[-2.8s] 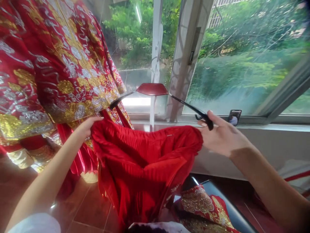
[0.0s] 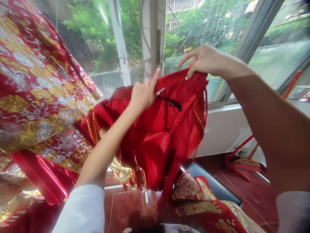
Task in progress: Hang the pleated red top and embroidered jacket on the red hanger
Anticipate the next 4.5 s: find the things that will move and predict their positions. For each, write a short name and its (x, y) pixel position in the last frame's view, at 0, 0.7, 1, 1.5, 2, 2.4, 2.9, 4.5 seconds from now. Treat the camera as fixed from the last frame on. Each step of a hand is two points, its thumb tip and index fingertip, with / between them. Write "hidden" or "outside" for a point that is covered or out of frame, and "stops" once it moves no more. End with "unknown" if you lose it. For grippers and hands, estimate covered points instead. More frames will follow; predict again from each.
pleated red top: (147, 147) (140, 146) (137, 146) (139, 146) (138, 145) (137, 145) (137, 143) (133, 150)
left hand: (158, 91)/(157, 70) (110, 97)/(113, 88) (103, 110)/(104, 114) (101, 113)/(104, 113) (96, 108)/(89, 118) (106, 92)/(97, 104) (105, 96)/(102, 103) (94, 109)/(95, 113)

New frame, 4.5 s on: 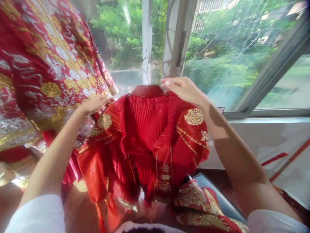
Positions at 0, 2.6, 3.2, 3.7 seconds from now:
red hanger with black arms: (148, 91) (149, 89) (139, 89) (139, 88)
pleated red top: (145, 146) (149, 140) (154, 137) (156, 137)
left hand: (114, 101)/(113, 105) (127, 103)/(129, 97) (173, 89)/(170, 95) (177, 86)/(171, 94)
right hand: (162, 86)/(159, 88) (179, 96)/(177, 104) (190, 88)/(198, 97) (188, 102)/(188, 101)

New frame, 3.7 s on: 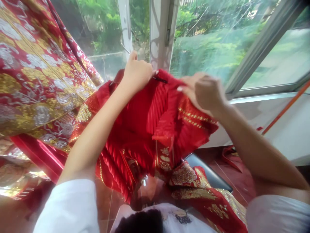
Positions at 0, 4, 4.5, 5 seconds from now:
red hanger with black arms: (121, 76) (133, 77) stops
pleated red top: (145, 129) (140, 138) stops
right hand: (176, 87)/(176, 86) (166, 83)/(162, 88) (160, 79)/(168, 89) (174, 99)/(170, 100)

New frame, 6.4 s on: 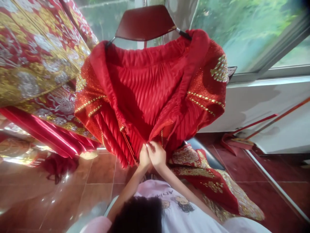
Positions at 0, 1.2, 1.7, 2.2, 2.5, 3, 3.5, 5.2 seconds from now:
left hand: (150, 147)/(150, 148) (145, 147)/(147, 146) (146, 149)/(145, 146) (136, 138)/(138, 132) (138, 133)/(142, 140) (141, 144)/(146, 149) (133, 143)/(138, 141) unknown
right hand: (149, 144)/(148, 145) (143, 115)/(139, 120) (140, 116)/(139, 114) (141, 139)/(139, 142) (149, 125)/(150, 127) (148, 142)/(149, 148) (142, 141)/(141, 143) (143, 139)/(142, 143)

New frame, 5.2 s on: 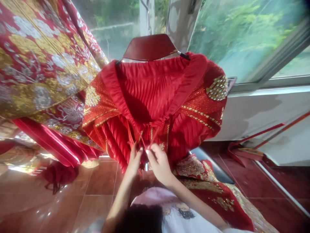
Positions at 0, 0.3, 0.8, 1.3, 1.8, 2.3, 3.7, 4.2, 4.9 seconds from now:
pleated red top: (153, 113) (151, 115) (150, 122) (150, 122) (149, 124) (150, 124) stops
right hand: (147, 150)/(146, 153) (147, 149)/(148, 154) (186, 108)/(183, 110) (163, 110)/(159, 105) (158, 105)/(155, 106) (188, 85)/(186, 82) (165, 89)/(152, 77) (166, 86)/(160, 87) (172, 81)/(173, 78)

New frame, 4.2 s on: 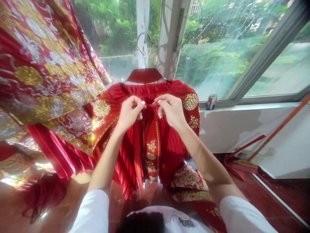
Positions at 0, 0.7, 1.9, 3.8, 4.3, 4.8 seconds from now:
pleated red top: (147, 135) (151, 134) (147, 130) (156, 118) stops
red and gold embroidered jacket: (195, 193) (195, 193) (195, 193) (189, 182) (148, 185) (158, 193)
left hand: (143, 103)/(140, 107) (141, 102)/(135, 109) (117, 90)/(113, 96) (177, 170)/(175, 161) unknown
right hand: (159, 101)/(154, 102) (162, 97)/(163, 96) unknown

